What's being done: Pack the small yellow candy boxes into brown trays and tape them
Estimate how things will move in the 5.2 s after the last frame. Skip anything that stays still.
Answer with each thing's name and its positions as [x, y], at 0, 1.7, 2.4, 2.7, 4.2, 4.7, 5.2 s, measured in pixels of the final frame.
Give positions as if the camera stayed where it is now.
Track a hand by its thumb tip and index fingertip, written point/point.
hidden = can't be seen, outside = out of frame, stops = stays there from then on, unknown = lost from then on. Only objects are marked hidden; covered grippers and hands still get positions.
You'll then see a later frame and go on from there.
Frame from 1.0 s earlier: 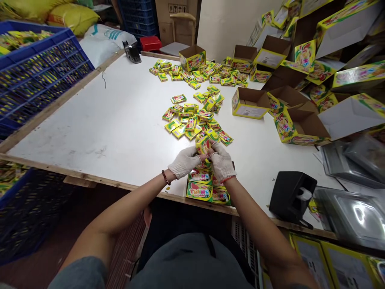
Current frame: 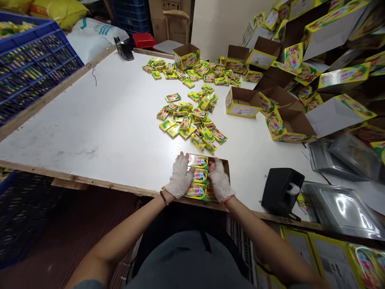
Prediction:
brown cardboard tray with yellow sides: [206, 178] [208, 176] [179, 167] stops
small yellow candy box: hidden [204, 142] [202, 141] [193, 149] [190, 179] stops
small yellow candy box: hidden hidden hidden [208, 136] [204, 138] [191, 152] [186, 154]
left hand: [194, 169]/[190, 155] [212, 182]/[213, 174] [180, 172]/[181, 167] [179, 154]/[175, 147] [191, 152]/[190, 145] [183, 147]/[185, 143] [180, 156]/[181, 155]

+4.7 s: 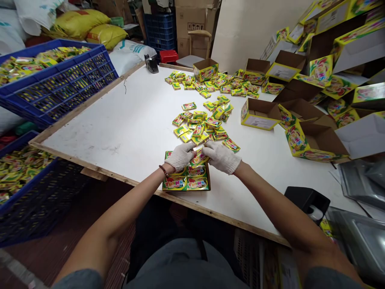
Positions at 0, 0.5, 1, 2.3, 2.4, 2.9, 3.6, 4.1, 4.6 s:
small yellow candy box: [231, 145] [231, 145] [231, 145] [199, 175] [196, 170] [196, 170] hidden hidden hidden
small yellow candy box: hidden hidden hidden [208, 140] [208, 140] [211, 139] [196, 167] [200, 169] hidden
left hand: [194, 152]/[196, 148] [190, 160]/[191, 159] [201, 170]/[204, 162] [196, 181]/[197, 177] [203, 194]/[203, 184] [206, 200]/[200, 194] [214, 204]/[203, 195] [200, 189]/[201, 182] [199, 146]/[192, 134]
right hand: [209, 156]/[202, 153] [202, 160]/[199, 156] [214, 152]/[209, 150] [207, 187]/[200, 180] [208, 170]/[203, 164] [208, 145]/[212, 141] [205, 170]/[199, 168] [206, 146]/[204, 144] [204, 154]/[207, 149]

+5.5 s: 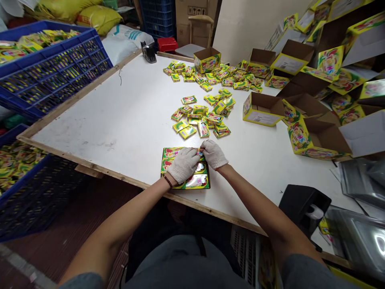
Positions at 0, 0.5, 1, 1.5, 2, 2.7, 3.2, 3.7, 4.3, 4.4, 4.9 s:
small yellow candy box: [203, 129] [203, 129] [204, 127] [205, 142] [198, 172] [196, 182] stops
small yellow candy box: [188, 132] [188, 132] [188, 132] [188, 132] [188, 132] [189, 133] [201, 140] [200, 159] [195, 165] [194, 167] [196, 169]
small yellow candy box: [180, 127] [180, 127] [180, 127] [180, 127] [180, 127] [180, 127] [180, 127] [184, 124] [186, 125] [187, 129] [200, 152]
left hand: [198, 163]/[199, 160] [201, 166]/[202, 158] [203, 163]/[201, 158] [205, 148]/[209, 148] [195, 134]/[192, 133] [187, 139]/[185, 136] [194, 135]/[198, 142] [187, 129]/[185, 131] [180, 122]/[183, 126] [180, 123]/[183, 126] [195, 145]/[196, 139]
right hand: [203, 149]/[200, 150] [206, 144]/[203, 146] [203, 137]/[208, 132] [215, 163]/[215, 156] [205, 180]/[205, 178] [205, 189]/[197, 180] [210, 159]/[211, 142] [198, 153]/[195, 153] [199, 172]/[195, 166] [198, 175]/[196, 170] [207, 149]/[205, 146]

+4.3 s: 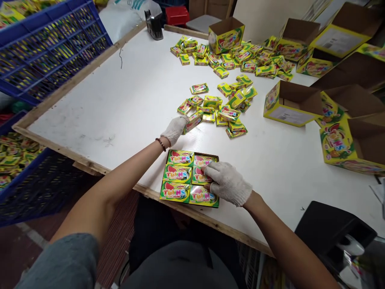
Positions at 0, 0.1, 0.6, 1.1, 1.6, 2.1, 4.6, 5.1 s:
clear plastic lid: hidden hidden hidden hidden hidden hidden [335, 225] [234, 198]
small yellow candy box: [193, 121] [194, 127] [209, 159] [207, 163] [210, 165] stops
left hand: [188, 119]/[191, 123] [187, 122]/[190, 126] [204, 153]/[206, 144] [200, 164]/[201, 163] [204, 175]/[207, 164] [203, 176]/[207, 166] [201, 197]/[197, 159] [241, 216]/[241, 177]
right hand: [207, 184]/[203, 175] [205, 187]/[203, 180] [220, 158]/[217, 152] [215, 161]/[213, 158] [214, 169]/[213, 154] [211, 175]/[216, 157] outside [284, 206]/[286, 210]

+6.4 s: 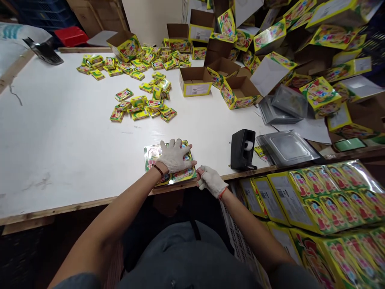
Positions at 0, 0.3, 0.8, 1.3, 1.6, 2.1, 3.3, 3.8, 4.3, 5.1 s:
brown cardboard tray with yellow sides: [171, 164] [171, 164] [171, 164] [171, 164] [171, 164] [171, 164] [171, 164] [170, 162] [179, 146] [181, 149]
clear plastic lid: [170, 162] [170, 162] [169, 161] [170, 160] [170, 159] [172, 162] [172, 161] [170, 162] [179, 145] [179, 148]
left hand: [195, 164]/[191, 146] [196, 163]/[191, 145] [196, 163]/[191, 144] [197, 161]/[191, 144] [197, 161]/[191, 144] [193, 155]/[192, 145] [176, 173]/[183, 163] [162, 184]/[171, 178] [179, 167]/[184, 163] [178, 170]/[186, 163]
right hand: [194, 170]/[198, 173] [195, 172]/[200, 171] [215, 176]/[218, 180] [255, 161]/[253, 162] [252, 173]/[250, 176] [226, 172]/[231, 179] [232, 164]/[231, 163] unknown

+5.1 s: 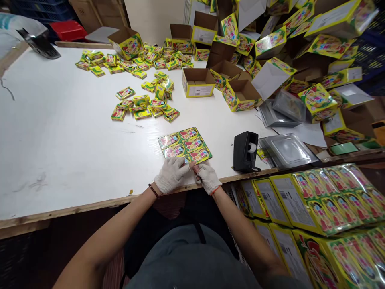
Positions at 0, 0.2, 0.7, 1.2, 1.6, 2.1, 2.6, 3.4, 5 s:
brown cardboard tray with yellow sides: [185, 149] [185, 149] [186, 148] [187, 152] [186, 156] [186, 156] [184, 158] [185, 157] [250, 138]
clear plastic lid: [185, 149] [185, 148] [185, 147] [186, 151] [185, 155] [186, 155] [185, 156] [185, 156] [243, 135]
left hand: [183, 171]/[192, 164] [187, 172]/[190, 167] [191, 164]/[190, 161] [173, 157]/[172, 150] [181, 180]/[186, 179] [181, 181]/[185, 180] [180, 184]/[186, 181] [193, 183]/[189, 179] [239, 156]/[234, 141]
right hand: [192, 166]/[196, 171] [191, 165]/[196, 171] [242, 167]/[240, 171] [256, 164]/[254, 166] [262, 177]/[264, 179] [253, 174]/[253, 179] [240, 188]/[242, 197] [192, 180]/[195, 184] [259, 172]/[262, 149]

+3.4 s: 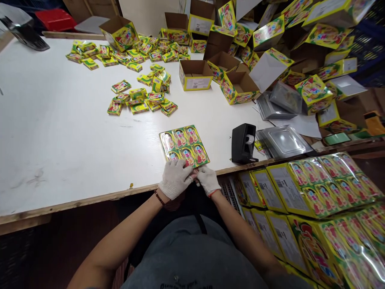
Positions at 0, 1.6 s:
brown cardboard tray with yellow sides: [183, 149] [240, 124]
clear plastic lid: [183, 148] [241, 123]
left hand: [192, 174]/[188, 171] [236, 142]/[232, 129]
right hand: [191, 171]/[194, 175] [256, 158]/[258, 137]

